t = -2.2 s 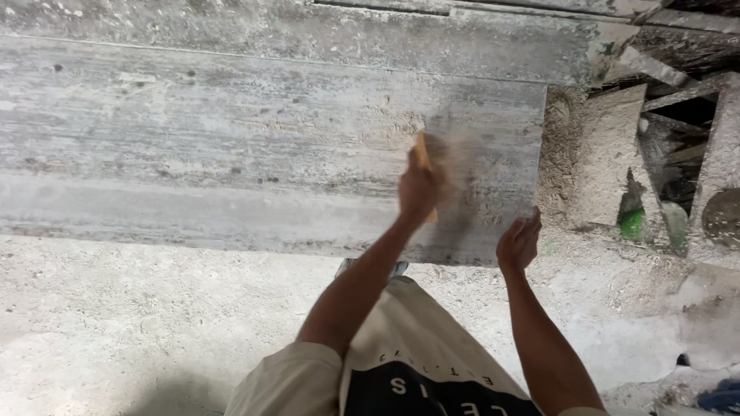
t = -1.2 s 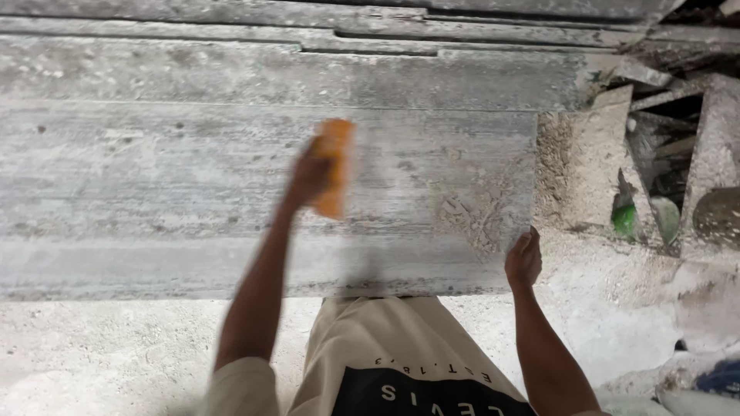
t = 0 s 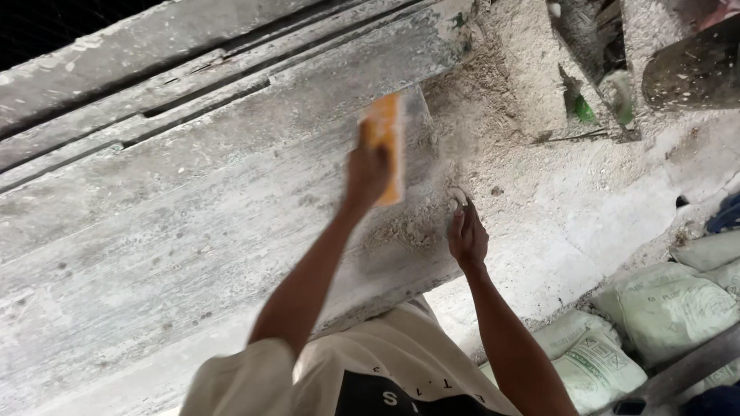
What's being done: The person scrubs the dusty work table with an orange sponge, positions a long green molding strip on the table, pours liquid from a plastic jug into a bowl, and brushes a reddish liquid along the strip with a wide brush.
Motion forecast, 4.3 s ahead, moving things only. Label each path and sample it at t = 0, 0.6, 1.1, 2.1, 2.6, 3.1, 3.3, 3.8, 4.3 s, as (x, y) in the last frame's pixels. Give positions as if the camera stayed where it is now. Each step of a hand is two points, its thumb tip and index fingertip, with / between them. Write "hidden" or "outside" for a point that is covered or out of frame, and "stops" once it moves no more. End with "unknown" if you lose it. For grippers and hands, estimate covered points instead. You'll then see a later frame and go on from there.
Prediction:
orange plastic scraper: (385, 150) (414, 135) (397, 207) (413, 213) (410, 204) (424, 209) (460, 188) (283, 390) outside
left hand: (377, 146)/(357, 120) (406, 123)/(389, 98) (391, 193)/(378, 179) (408, 210)/(394, 191) (407, 188)/(378, 164) (431, 213)/(428, 195) (456, 208)/(448, 193) (264, 408)/(261, 387) outside
right hand: (459, 208)/(469, 197) (458, 208)/(462, 192) (451, 193)/(455, 171) (500, 180)/(483, 173) (489, 172)/(477, 155) (485, 166)/(472, 156) (485, 154)/(472, 134) (255, 327)/(241, 341) outside

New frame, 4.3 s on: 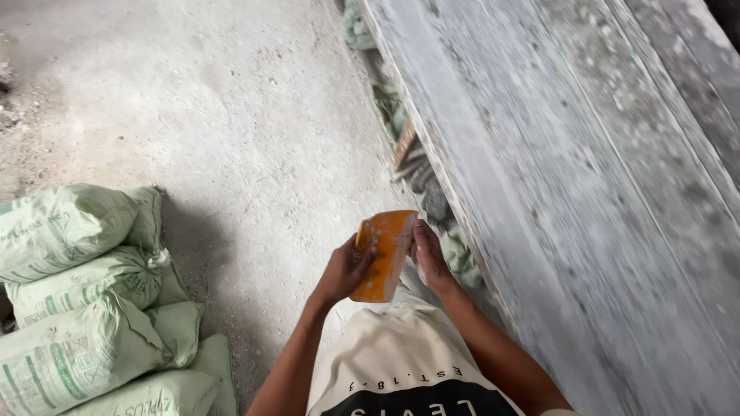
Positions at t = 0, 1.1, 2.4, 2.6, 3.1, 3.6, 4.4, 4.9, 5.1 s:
orange plastic scraper: (384, 255) outside outside outside outside outside stops
long dark green molding strip: (653, 150) (653, 150) (653, 150) (653, 150) (653, 150) (653, 150) outside outside outside
left hand: (372, 248)/(369, 239) outside outside outside outside outside outside outside outside
right hand: (414, 221)/(403, 229) (336, 21)/(334, 22) outside outside outside outside outside/(410, 2) outside outside

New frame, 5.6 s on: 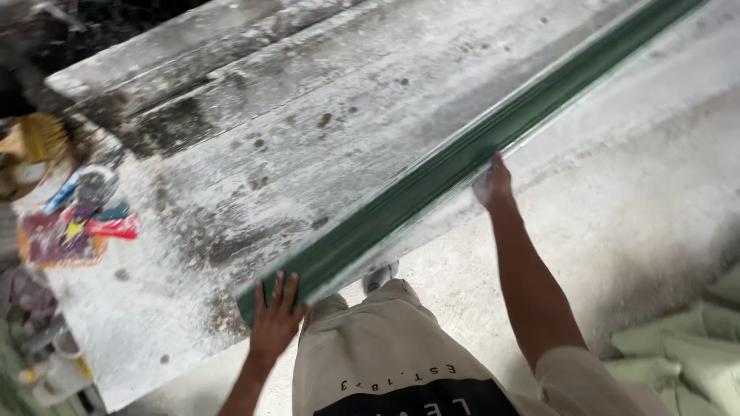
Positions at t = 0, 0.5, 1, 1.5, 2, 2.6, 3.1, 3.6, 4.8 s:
long dark green molding strip: (480, 144) (442, 213) (439, 223) (441, 216) (427, 219) (444, 212) (445, 206) (464, 191) (517, 159)
long olive green molding strip: (266, 75) (266, 75) (266, 75) (266, 75) (266, 75) (266, 75) (266, 75) (266, 75) (423, 11)
left hand: (300, 305)/(299, 301) (245, 343)/(238, 345) (245, 341)/(240, 344) (300, 311)/(285, 308) (248, 296)/(234, 307) (260, 292)/(251, 318) (265, 291)/(259, 320) (246, 269)/(245, 291) (232, 134)/(214, 126)
right hand: (498, 146)/(481, 140) (456, 205)/(440, 197) (465, 210)/(450, 199) (450, 224)/(476, 214) (431, 222)/(466, 211) (445, 219)/(477, 211) (444, 215)/(479, 207) (456, 192)/(475, 178) (431, 105)/(427, 108)

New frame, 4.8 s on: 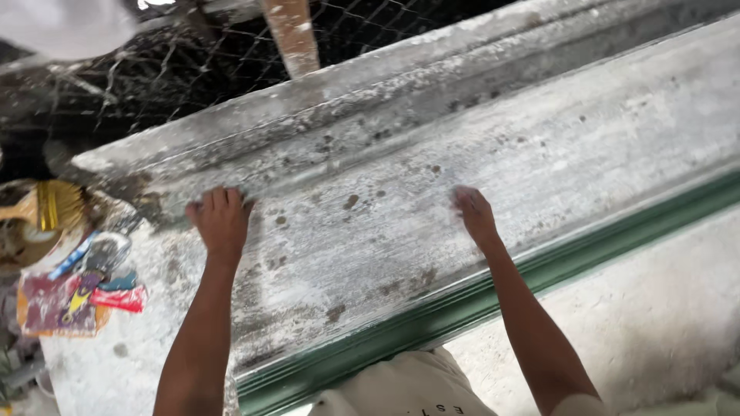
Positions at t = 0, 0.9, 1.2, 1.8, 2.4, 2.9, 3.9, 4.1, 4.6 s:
long olive green molding strip: (462, 102) (465, 224) (492, 199) (494, 198) (472, 203) (466, 205) (426, 216) stops
left hand: (253, 200)/(236, 193) (255, 324)/(253, 307) (291, 295)/(289, 272) (299, 293)/(301, 258) (215, 287)/(206, 295) (218, 293)/(218, 302) (185, 359)/(172, 329) (120, 364)/(92, 350) (101, 415)/(112, 400)
right hand: (460, 188)/(454, 187) (477, 222)/(471, 224) (505, 196)/(495, 201) (499, 205)/(491, 221) (487, 209)/(519, 200) (489, 208)/(515, 200) (189, 311)/(169, 321) (131, 329)/(124, 329) (128, 372)/(114, 367)

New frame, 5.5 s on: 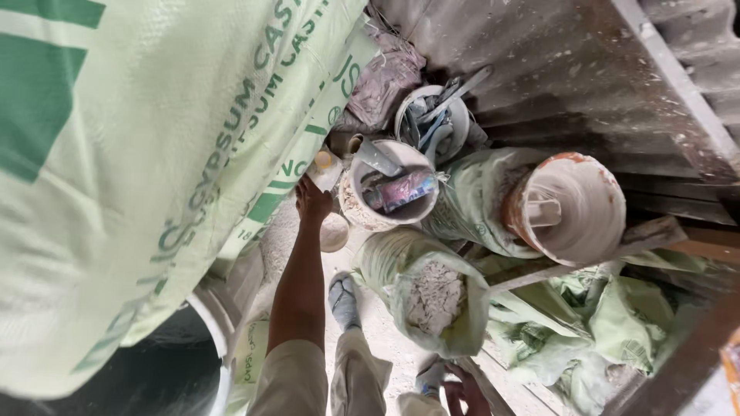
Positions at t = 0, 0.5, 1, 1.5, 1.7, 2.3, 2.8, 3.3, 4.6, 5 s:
translucent plastic jug: (325, 171) (327, 208) (501, 389) outside outside outside outside outside outside outside
yellow jug cap: (323, 161) (336, 185) (561, 377) outside outside outside outside hidden outside outside
left hand: (329, 189)/(298, 169) (334, 213)/(312, 201) outside/(481, 412) outside outside outside outside outside outside outside
right hand: (445, 371)/(448, 350) (440, 385)/(438, 369) outside outside outside outside outside outside outside outside

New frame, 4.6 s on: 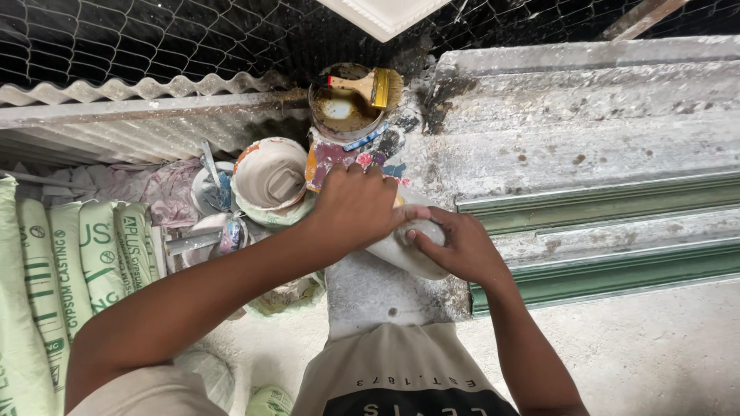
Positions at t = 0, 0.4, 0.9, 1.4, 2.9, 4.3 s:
translucent plastic jug: (410, 243) (410, 244) (397, 234) (401, 234) (361, 207) (304, 201)
yellow jug cap: (398, 201) (399, 200) (373, 205) (344, 212) hidden (373, 242)
crumpled plastic film seal: hidden hidden (386, 206) (384, 201) hidden (363, 231)
left hand: (415, 221)/(381, 196) (399, 208)/(387, 192) (367, 181)/(364, 189) (363, 203)/(359, 202) (299, 219)/(313, 207) (225, 229)/(255, 228)
right hand: (412, 238)/(414, 214) (410, 238)/(410, 212) (409, 235)/(411, 207) (411, 234)/(416, 199) (410, 161)/(416, 148) (358, 131)/(357, 135)

